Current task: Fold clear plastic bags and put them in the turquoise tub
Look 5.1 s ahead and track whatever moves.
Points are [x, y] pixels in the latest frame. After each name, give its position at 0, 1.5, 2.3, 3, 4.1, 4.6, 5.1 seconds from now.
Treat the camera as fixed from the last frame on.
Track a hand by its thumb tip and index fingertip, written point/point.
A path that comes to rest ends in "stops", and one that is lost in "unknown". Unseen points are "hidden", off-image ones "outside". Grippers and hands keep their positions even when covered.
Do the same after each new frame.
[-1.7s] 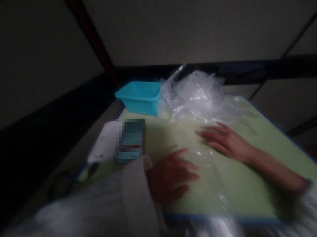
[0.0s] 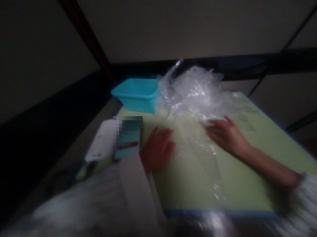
clear plastic bag: [197, 165] [197, 164] [196, 161] [195, 156] [194, 141] [192, 138] [192, 138]
left hand: [174, 144]/[175, 134] [182, 147]/[180, 143] [176, 144]/[174, 143] [175, 146]/[176, 145] [178, 147]/[177, 135] [176, 141]/[172, 130] [177, 145]/[172, 129]
right hand: [209, 134]/[205, 125] [203, 148]/[199, 152] [212, 231]/[213, 227] [213, 171]/[215, 176] [213, 122]/[209, 122] [209, 140]/[213, 120] [205, 145]/[208, 124]

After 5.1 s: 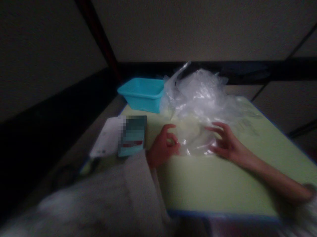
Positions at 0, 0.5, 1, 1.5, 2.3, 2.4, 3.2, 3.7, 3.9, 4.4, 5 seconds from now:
left hand: [180, 146]/[176, 129] [181, 145]/[176, 131] [182, 144]/[176, 130] [182, 146]/[177, 131] [176, 143]/[180, 134] [175, 143]/[180, 135] [187, 160]/[186, 138] [186, 162]/[186, 139] [191, 171]/[195, 145] [191, 186]/[200, 155] [185, 166]/[188, 143]
right hand: [209, 147]/[212, 126] [212, 149]/[212, 125] [213, 142]/[213, 126] [212, 140]/[208, 126] [212, 139]/[206, 137] [213, 140]/[206, 138] [207, 159]/[201, 130] [211, 141]/[208, 124] [212, 141]/[207, 126] [211, 162]/[203, 133] [212, 166]/[202, 134]

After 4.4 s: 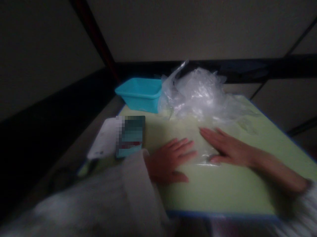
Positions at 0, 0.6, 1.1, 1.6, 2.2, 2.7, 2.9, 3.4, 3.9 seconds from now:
left hand: [190, 186]/[199, 154] [184, 166]/[187, 143] [186, 163]/[186, 138] [183, 165]/[183, 139] [186, 170]/[190, 143] [186, 173]/[190, 148] [187, 174]/[191, 149] unknown
right hand: [210, 162]/[202, 132] [212, 165]/[201, 134] [214, 162]/[203, 132] [214, 167]/[203, 133] [216, 172]/[198, 143] [219, 168]/[214, 167] [215, 141]/[219, 146] [213, 146]/[222, 151] [214, 144]/[222, 149]

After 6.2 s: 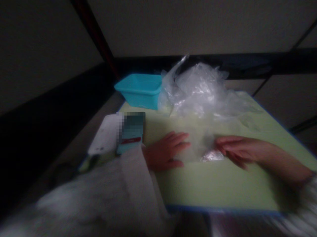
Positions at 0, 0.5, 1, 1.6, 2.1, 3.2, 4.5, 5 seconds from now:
left hand: [186, 170]/[192, 146] [200, 189]/[206, 160] [199, 192]/[205, 164] unknown
right hand: [224, 150]/[218, 149] [224, 151]/[218, 151] [223, 152]/[217, 150] [219, 143]/[214, 147] [220, 140]/[215, 143] [207, 153]/[199, 133] [219, 168]/[226, 171] [220, 165]/[220, 169]

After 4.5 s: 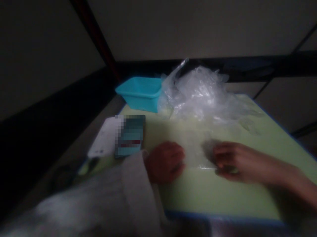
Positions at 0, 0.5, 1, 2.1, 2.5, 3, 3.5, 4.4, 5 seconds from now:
clear plastic bag: [197, 147] [197, 147] [197, 147] [198, 147] [202, 144] [197, 151] [195, 156] [192, 160] [194, 160]
left hand: [185, 164]/[184, 163] [185, 165]/[183, 165] [186, 166]/[183, 165] [186, 170]/[186, 159] [178, 151]/[179, 147] [176, 137]/[170, 142] [177, 151]/[173, 130] [172, 145]/[174, 142] [173, 143]/[174, 139]
right hand: [219, 173]/[226, 176] [220, 170]/[220, 174] [221, 168]/[222, 173] [220, 156]/[211, 154] [228, 136]/[228, 139] [212, 134]/[215, 139] [210, 143]/[214, 147] [207, 168]/[198, 140] [215, 186]/[201, 142]

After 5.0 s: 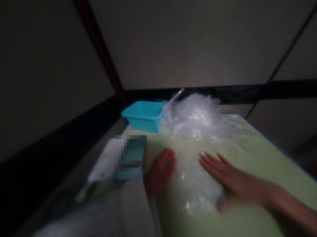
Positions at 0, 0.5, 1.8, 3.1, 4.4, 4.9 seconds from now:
clear plastic bag: [196, 183] [197, 184] [196, 184] [193, 174] [192, 161] [189, 162]
left hand: [174, 164]/[175, 159] [177, 163]/[176, 161] [177, 166]/[176, 161] [177, 166]/[177, 163] [176, 163]/[173, 153] [175, 162]/[172, 153]
right hand: [221, 214]/[202, 163] [224, 216]/[199, 174] [224, 196]/[227, 204] [220, 189]/[207, 183] [207, 156]/[205, 149] [197, 173]/[193, 149]

